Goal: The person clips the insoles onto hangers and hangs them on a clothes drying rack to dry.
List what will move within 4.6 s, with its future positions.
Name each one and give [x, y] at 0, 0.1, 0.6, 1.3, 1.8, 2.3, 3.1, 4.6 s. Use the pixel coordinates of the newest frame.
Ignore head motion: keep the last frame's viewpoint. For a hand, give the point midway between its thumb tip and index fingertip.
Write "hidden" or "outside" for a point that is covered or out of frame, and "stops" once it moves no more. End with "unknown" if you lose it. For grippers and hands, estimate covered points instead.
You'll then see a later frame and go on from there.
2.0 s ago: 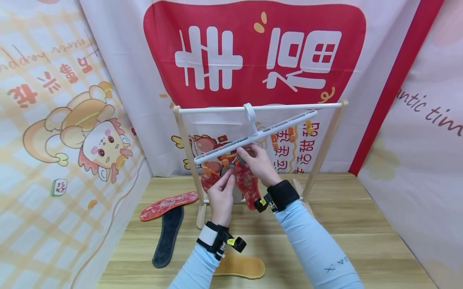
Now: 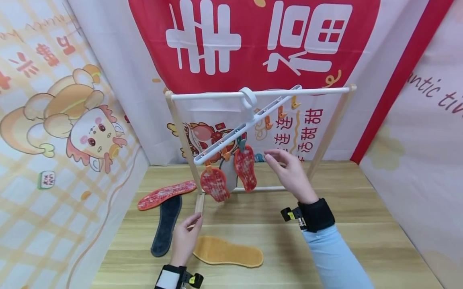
yellow insole: [227, 252] [227, 252] [227, 252] [227, 252] [227, 252] [227, 252] [230, 251] [245, 209]
left hand: [198, 215] [196, 217] [187, 227] [189, 231] [191, 233] [192, 236] [195, 247] [225, 195]
right hand: [262, 155] [264, 158] [270, 173] [275, 188] [280, 199] [290, 209] [310, 209] [306, 181]

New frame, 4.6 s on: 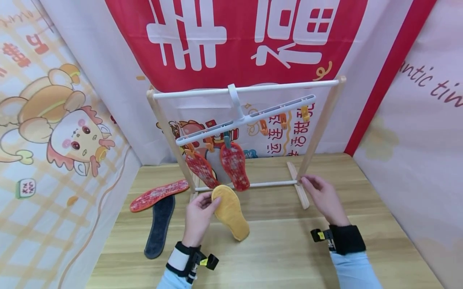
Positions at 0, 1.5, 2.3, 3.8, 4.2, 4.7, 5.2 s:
yellow insole: [231, 212] [253, 181] [256, 176] [255, 170] [257, 167] [262, 165] [262, 165]
left hand: [216, 194] [243, 159] [249, 155] [246, 148] [246, 152] [251, 155] [249, 158]
right hand: [298, 177] [251, 128] [250, 126] [248, 128] [250, 131] [253, 131] [255, 139]

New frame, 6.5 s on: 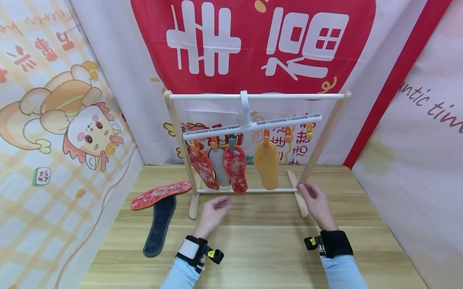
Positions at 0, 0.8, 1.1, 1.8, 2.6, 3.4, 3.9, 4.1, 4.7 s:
red patterned insole: [161, 194] [161, 194] [161, 194] [162, 193] [161, 194] [165, 198] [201, 203] [212, 210] [239, 207]
left hand: [226, 200] [164, 214] [143, 209] [134, 200] [134, 195] [153, 174] [194, 182] [207, 184] [233, 181]
right hand: [296, 184] [306, 204] [304, 209] [307, 214] [307, 215] [307, 204] [294, 177] [290, 162] [282, 141]

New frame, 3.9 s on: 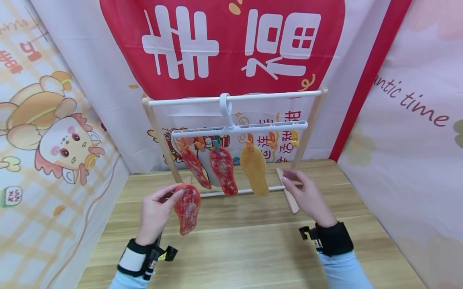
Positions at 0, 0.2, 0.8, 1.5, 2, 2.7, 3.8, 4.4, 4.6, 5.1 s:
red patterned insole: [187, 208] [200, 214] [227, 209] [249, 193] [257, 189] [263, 184] [267, 179] [268, 175] [269, 174] [269, 171]
left hand: [179, 187] [193, 188] [220, 184] [244, 167] [252, 163] [257, 158] [259, 151] [257, 153] [257, 155] [256, 159]
right hand: [279, 174] [274, 160] [265, 140] [259, 136] [260, 139] [260, 139] [259, 138] [257, 139] [258, 140] [262, 143]

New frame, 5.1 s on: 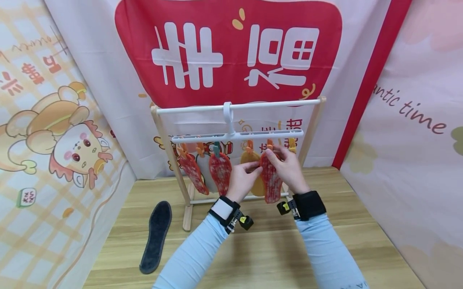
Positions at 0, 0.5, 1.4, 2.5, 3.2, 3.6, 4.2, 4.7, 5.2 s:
red patterned insole: [271, 177] [268, 174] [270, 167] stops
dark blue insole: [156, 237] [156, 237] [156, 237] [156, 237] [156, 237] [156, 237] [159, 233] [162, 228] [175, 211]
left hand: [258, 164] [254, 170] [202, 204] [145, 239] [144, 231] [146, 218] [154, 215] [154, 209] [161, 198]
right hand: [263, 148] [269, 157] [287, 191] [297, 215] [307, 217] [310, 217] [311, 217] [310, 213] [308, 197]

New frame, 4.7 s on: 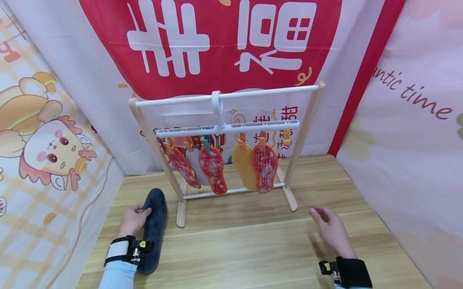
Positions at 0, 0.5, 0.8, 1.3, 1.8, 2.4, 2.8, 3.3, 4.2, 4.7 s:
dark blue insole: [153, 228] [165, 212] [180, 208] [222, 203] [258, 192] [278, 186] [282, 184] [285, 182] [289, 177] [287, 175]
left hand: [145, 208] [150, 198] [166, 197] [209, 192] [246, 182] [265, 174] [270, 173] [272, 172] [275, 165] [274, 167]
right hand: [308, 206] [306, 190] [303, 170] [292, 138] [281, 135] [279, 134] stops

